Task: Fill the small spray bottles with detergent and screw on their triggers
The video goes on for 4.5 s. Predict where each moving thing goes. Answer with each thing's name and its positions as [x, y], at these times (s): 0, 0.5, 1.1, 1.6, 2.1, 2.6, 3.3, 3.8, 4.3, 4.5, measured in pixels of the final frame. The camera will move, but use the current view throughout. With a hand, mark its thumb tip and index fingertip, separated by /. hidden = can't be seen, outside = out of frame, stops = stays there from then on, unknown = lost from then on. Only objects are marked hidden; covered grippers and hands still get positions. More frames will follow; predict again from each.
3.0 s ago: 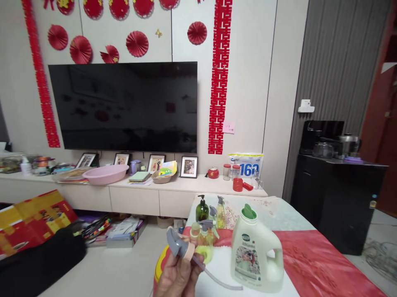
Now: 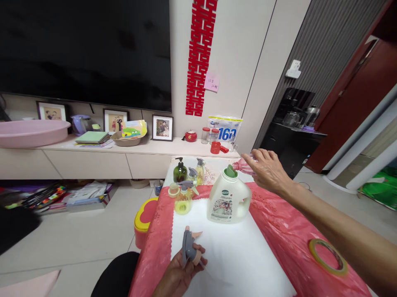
clear pink round bottle: [248, 167] [249, 165] [250, 163] [250, 162] [251, 160] [251, 159] [251, 157] [250, 156] [248, 154] [248, 153]
right hand: [257, 169]/[243, 156] [258, 167]/[245, 155] [260, 166]/[246, 154] [261, 166]/[245, 152] [262, 164]/[245, 152] [263, 163]/[245, 151] [263, 160]/[244, 151] [261, 158]/[242, 152] [253, 158]/[238, 154] [250, 158]/[237, 154]

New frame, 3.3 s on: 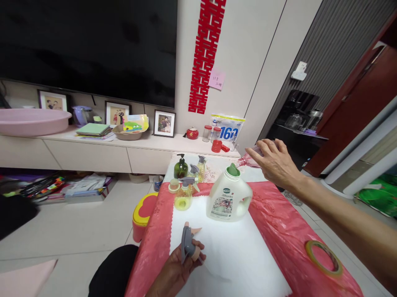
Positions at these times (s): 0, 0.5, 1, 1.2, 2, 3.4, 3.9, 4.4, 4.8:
grey spray trigger with pink nozzle: [187, 241] [187, 241] [187, 241] [187, 241] [186, 241] [187, 239] [199, 237] [212, 241] [213, 244]
clear pink round bottle: [254, 157] [254, 156] [252, 153] [252, 152] [255, 163] [209, 261] [207, 263] [215, 264] [213, 268]
left hand: [194, 252]/[197, 243] [194, 253]/[196, 242] [193, 254]/[196, 242] [193, 253]/[196, 242] [191, 254]/[195, 243] [197, 250]/[196, 234] [205, 248]/[208, 239] [212, 252]/[215, 240] [215, 254]/[216, 245]
right hand: [266, 160]/[248, 150] [265, 158]/[246, 151] [257, 157]/[242, 152] [253, 157]/[241, 153] [262, 167]/[249, 155] [209, 280]/[207, 235] [202, 283]/[204, 237] [208, 277]/[209, 238] [218, 256]/[214, 242]

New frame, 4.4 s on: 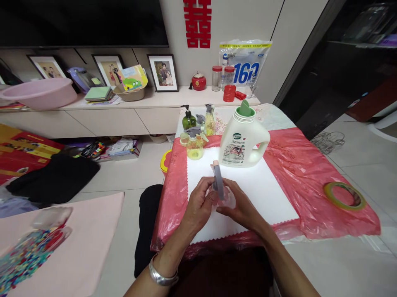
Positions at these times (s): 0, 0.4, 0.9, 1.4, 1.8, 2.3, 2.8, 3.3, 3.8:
grey spray trigger with pink nozzle: [219, 181] [220, 184] [223, 183] [223, 186] stops
left hand: [219, 190]/[222, 180] [221, 191]/[223, 185] [219, 192]/[220, 184] [216, 190]/[216, 186] [214, 191]/[214, 186] [214, 191]/[214, 186] [217, 191]/[211, 184] stops
right hand: [217, 206]/[218, 180] [224, 192]/[221, 182] [222, 192]/[218, 182] [221, 194]/[215, 184] [217, 196]/[218, 185] [220, 194]/[218, 185] [220, 195]/[214, 187] [219, 197]/[214, 186] [215, 195]/[215, 187]

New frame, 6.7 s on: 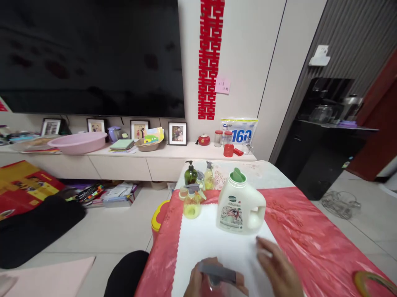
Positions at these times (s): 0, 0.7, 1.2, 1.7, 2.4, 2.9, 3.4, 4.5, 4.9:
grey spray trigger with pink nozzle: hidden [198, 244] [224, 193] [224, 188] stops
clear pink round bottle: hidden [203, 273] [223, 212] [221, 207] [218, 208] [216, 211] stops
white detergent jug with green spout: [239, 205] [253, 213] [272, 250] [273, 248] [272, 248] [272, 247] [267, 250] stops
right hand: [266, 244]/[263, 233] [274, 213]/[274, 204] [294, 247]/[296, 238] [294, 247]/[295, 238] [294, 245]/[296, 237] [295, 251]/[295, 245] outside [214, 266]/outside [213, 270]/outside

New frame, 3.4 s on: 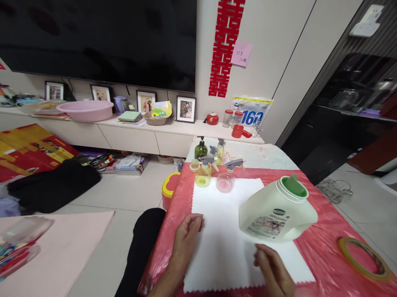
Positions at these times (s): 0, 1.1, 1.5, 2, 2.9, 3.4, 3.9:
left hand: [203, 218]/[203, 220] [196, 214]/[199, 241] [199, 217]/[203, 243] [199, 217]/[203, 244] [201, 218]/[205, 246] [205, 218]/[207, 246] [206, 199]/[199, 189]
right hand: [255, 251]/[251, 248] [227, 221]/[226, 243] [227, 223]/[226, 245] [226, 224]/[226, 247] [225, 223]/[224, 247] [224, 224]/[224, 247] [225, 224]/[219, 240]

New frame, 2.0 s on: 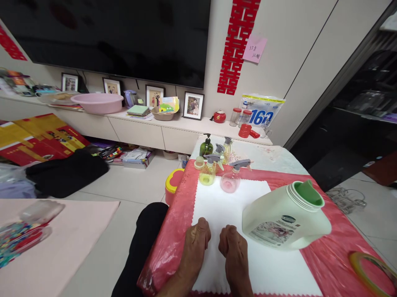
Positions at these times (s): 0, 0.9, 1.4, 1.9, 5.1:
round yellow spray bottle with grey trigger: [207, 173] [207, 173] [207, 173] [207, 173] [224, 255]
left hand: [201, 216]/[204, 244] [203, 217]/[206, 246] [207, 218]/[208, 246] [210, 197]/[202, 187] [228, 251]/[225, 236]
right hand: [229, 225]/[227, 249] [228, 225]/[225, 249] [227, 225]/[226, 248] [228, 225]/[221, 241] [228, 239]/[225, 229]

